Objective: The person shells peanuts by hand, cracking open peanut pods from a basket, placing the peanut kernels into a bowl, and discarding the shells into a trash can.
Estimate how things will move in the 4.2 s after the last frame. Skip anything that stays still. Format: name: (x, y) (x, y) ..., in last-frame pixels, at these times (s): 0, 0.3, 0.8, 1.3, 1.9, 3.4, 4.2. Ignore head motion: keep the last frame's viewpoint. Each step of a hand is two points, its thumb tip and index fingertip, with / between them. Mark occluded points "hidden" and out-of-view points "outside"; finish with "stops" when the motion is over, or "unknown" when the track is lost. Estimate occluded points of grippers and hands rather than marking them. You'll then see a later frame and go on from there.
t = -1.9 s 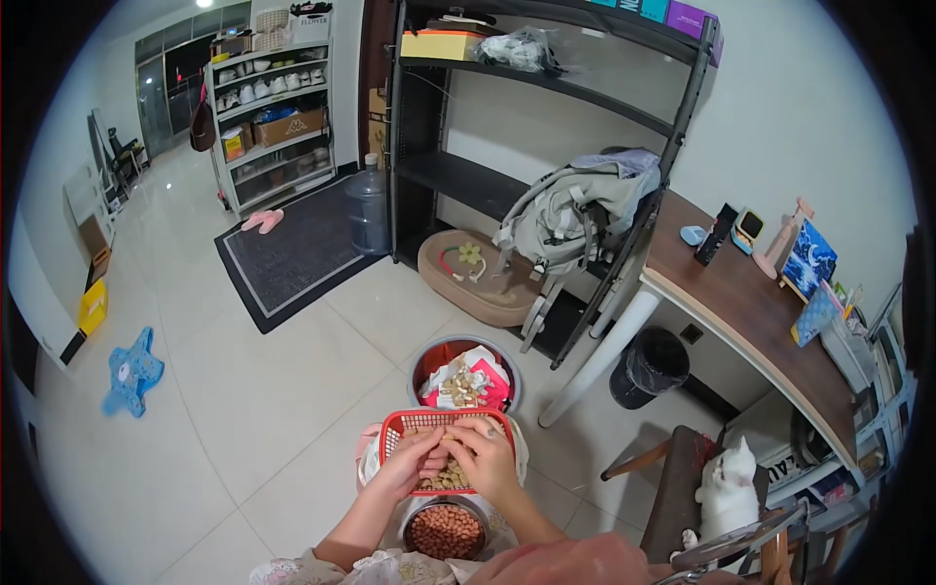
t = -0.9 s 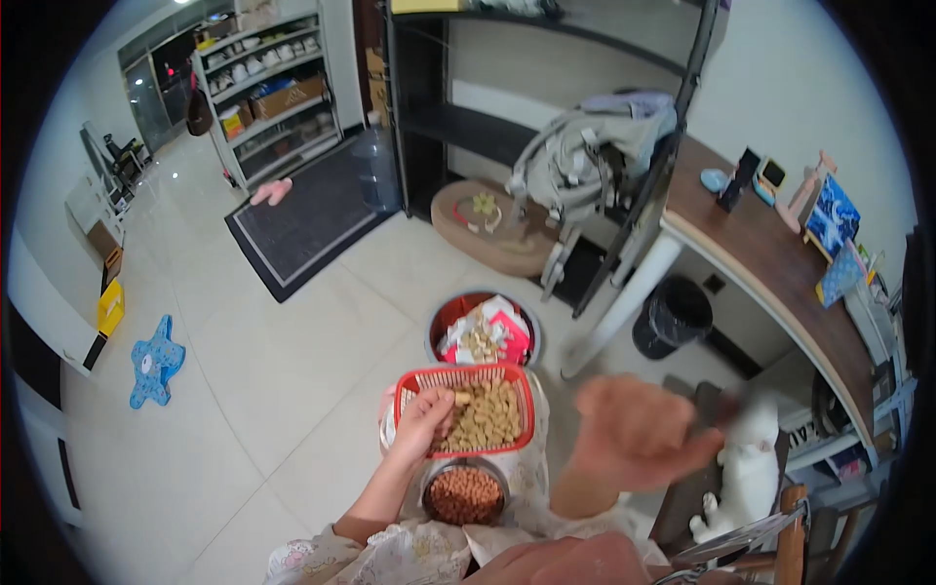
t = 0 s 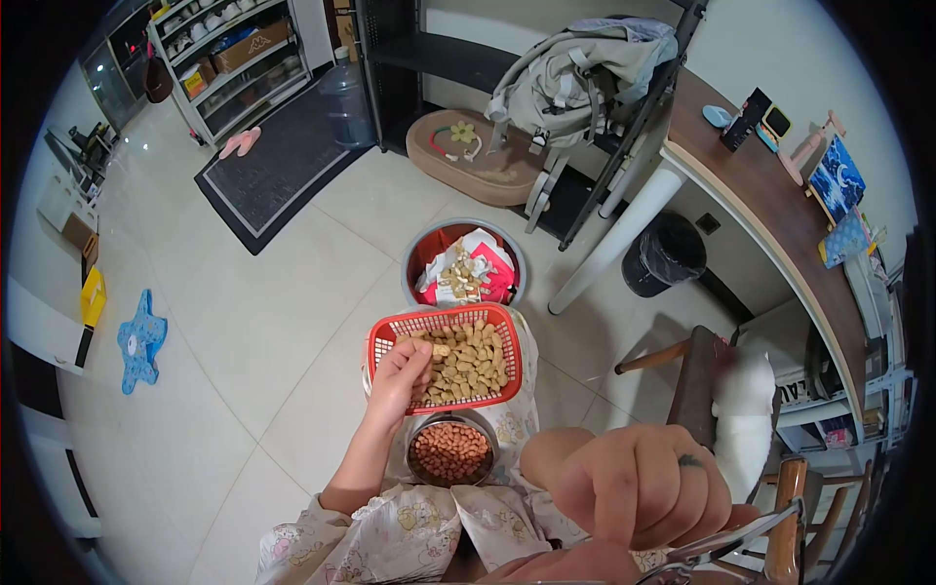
right hand: (754, 505)/(670, 529) (752, 449)/(661, 501) (441, 348)/(435, 338) (435, 354)/(443, 342) (435, 348)/(450, 349) (439, 342)/(444, 354) (441, 357)/(436, 347)

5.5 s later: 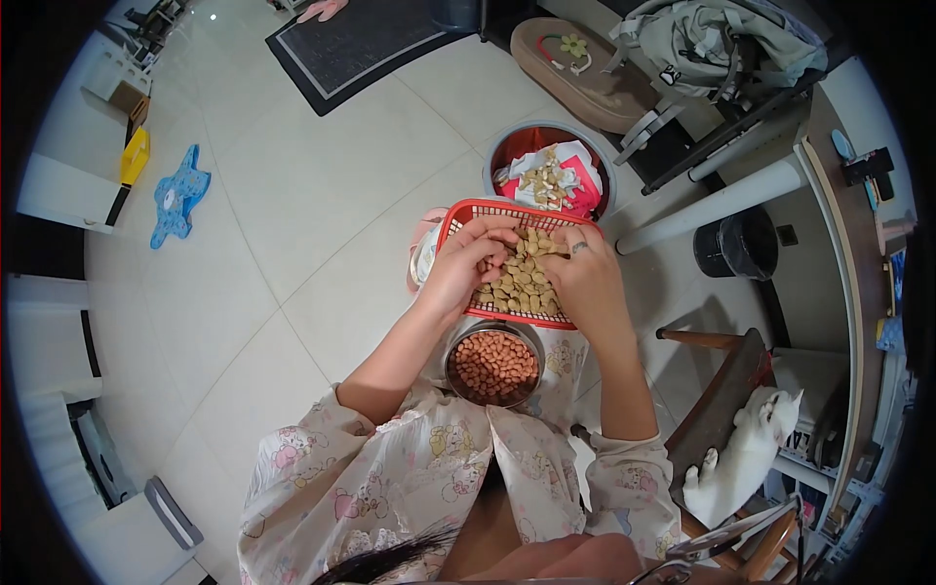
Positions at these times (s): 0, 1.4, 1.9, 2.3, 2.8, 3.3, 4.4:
peanut pod: (543, 260) (533, 240) (530, 234) (523, 238) (521, 242) (531, 244) hidden
left hand: (496, 246)/(512, 221) (527, 243)/(528, 261) (525, 242)/(542, 244) (515, 242)/(539, 247) (505, 225)/(526, 253) (513, 225)/(529, 260) (496, 320)/(511, 333)
right hand: (552, 266)/(551, 259) (534, 243)/(539, 243) (532, 242)/(529, 233) (531, 244)/(522, 235) (538, 259)/(524, 227) (545, 254)/(535, 228) (540, 303)/(529, 300)

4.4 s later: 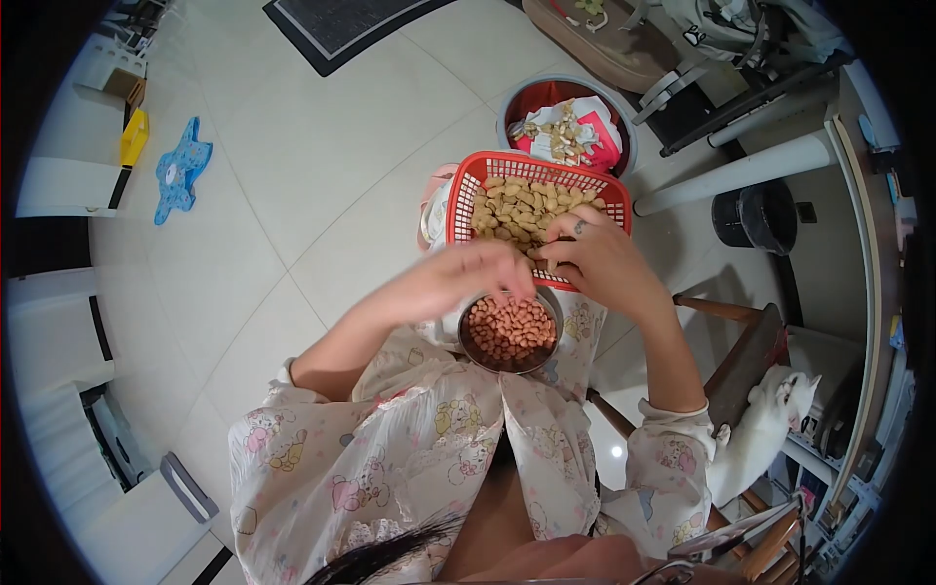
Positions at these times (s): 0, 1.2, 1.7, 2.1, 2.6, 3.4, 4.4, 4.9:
peanut pod: (538, 253) (549, 208) (556, 187) (554, 181) (541, 183) (535, 193) hidden hidden
peanut pod: hidden hidden hidden hidden hidden hidden (561, 231) (558, 198)
left hand: (515, 281)/(531, 295) (538, 210)/(533, 203) (554, 192)/(559, 205) (544, 183)/(563, 203) (527, 189)/(546, 188) (520, 173)/(543, 186) (542, 191)/(543, 197) (553, 189)/(555, 214)
right hand: (561, 263)/(550, 260) (553, 210)/(554, 207) (563, 181)/(564, 181) (557, 183)/(554, 188) (556, 195)/(557, 188) (562, 219)/(569, 195) (565, 234)/(574, 222) (556, 207)/(562, 200)

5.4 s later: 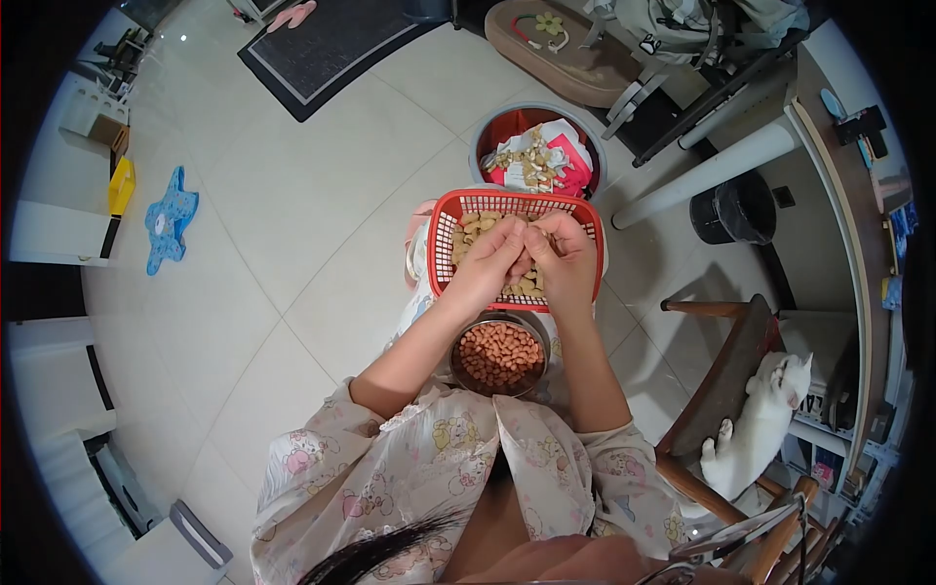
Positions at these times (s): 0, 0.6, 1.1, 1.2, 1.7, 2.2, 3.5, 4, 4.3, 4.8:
peanut pod: hidden hidden hidden hidden hidden (550, 223) (539, 239) (539, 237) (538, 230) (531, 227)
left hand: (521, 223)/(527, 246) (513, 224)/(534, 230) (497, 217)/(520, 244) (495, 217)/(519, 243) (492, 205)/(509, 243) (492, 212)/(512, 213) (526, 239)/(536, 254) (533, 242)/(543, 256) (530, 236)/(541, 252) (521, 226)/(533, 247)
right hand: (527, 228)/(530, 234) (525, 231)/(526, 221) (526, 245)/(520, 216) (528, 250)/(516, 216) (528, 223)/(524, 196) (553, 235)/(568, 228) (533, 245)/(544, 241) (531, 248)/(544, 239) (535, 238)/(545, 243) (537, 226)/(534, 237)

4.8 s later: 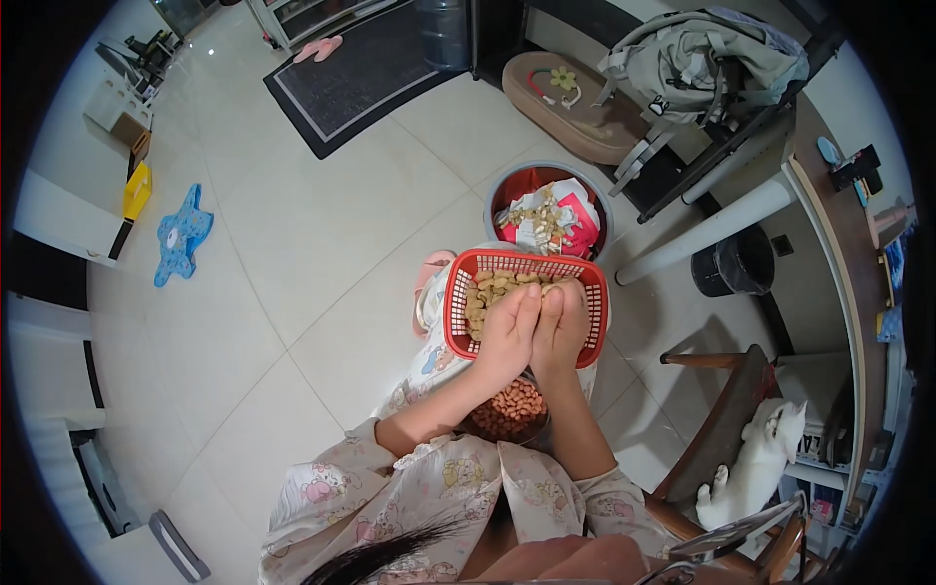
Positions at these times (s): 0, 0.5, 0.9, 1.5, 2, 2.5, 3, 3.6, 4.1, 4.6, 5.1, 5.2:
peanut pod: (544, 290) (528, 282) (540, 255) hidden hidden hidden hidden hidden hidden hidden hidden hidden
peanut pod: hidden hidden hidden (569, 301) (550, 289) (549, 297) (542, 284) (548, 287) (538, 290) hidden hidden hidden
handful of peanut kernels: hidden hidden (525, 306) (506, 297) hidden hidden hidden hidden hidden hidden hidden hidden
left hand: (535, 289)/(545, 308) (521, 276)/(534, 291) (520, 267)/(546, 294) (499, 264)/(525, 265) (525, 281)/(537, 285) (540, 298)/(547, 312) (534, 293)/(536, 305) (540, 290)/(549, 292) (528, 281)/(544, 290) (527, 285)/(542, 294) (523, 290)/(531, 289) (526, 289)/(533, 291)
right hand: (550, 289)/(546, 299) (540, 300)/(539, 273) (543, 267)/(543, 242) (573, 307)/(580, 298) (554, 296)/(563, 283) (543, 303)/(553, 298) (548, 292)/(547, 278) (553, 294)/(547, 284) (549, 306)/(546, 280) (562, 259)/(567, 243) (568, 311)/(575, 298) (568, 315)/(574, 301)

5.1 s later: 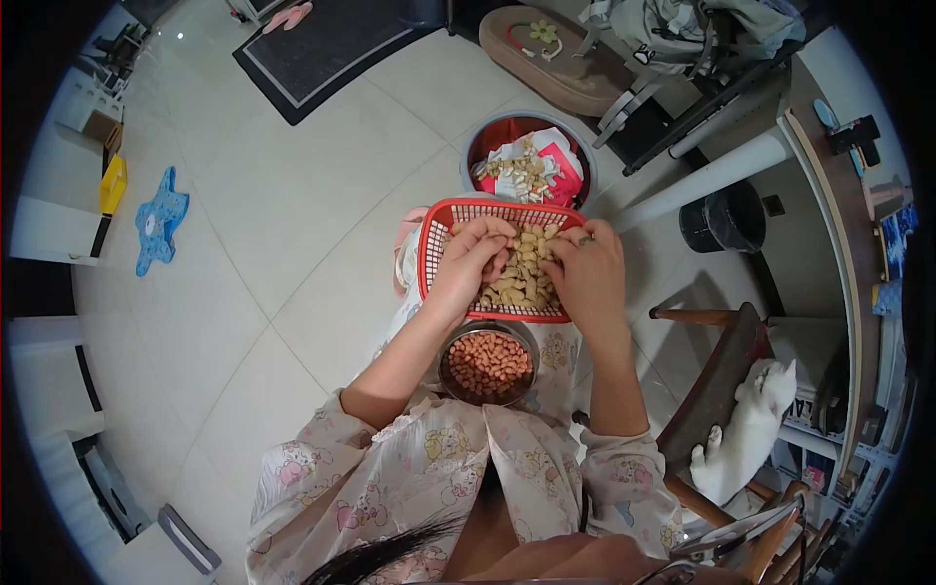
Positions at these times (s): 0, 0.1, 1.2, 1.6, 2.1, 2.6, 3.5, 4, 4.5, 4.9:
peanut pod: (547, 256) (547, 254) (527, 237) (528, 235) (531, 239) (524, 245) (508, 245) (512, 233) hidden hidden
left hand: (500, 239)/(509, 238) (503, 238)/(511, 240) (518, 238)/(531, 255) (522, 241)/(537, 258) (525, 248)/(532, 256) (517, 251)/(523, 266) (493, 229)/(514, 245) (496, 222)/(510, 250) (485, 227)/(496, 216) (491, 228)/(499, 227)
right hand: (550, 262)/(557, 248) (550, 265)/(557, 250) (531, 243)/(538, 244) (533, 238)/(538, 249) (538, 236)/(537, 250) (530, 244)/(534, 251) (513, 257)/(519, 243) (517, 248)/(524, 232) (549, 226)/(553, 220) (531, 241)/(532, 229)

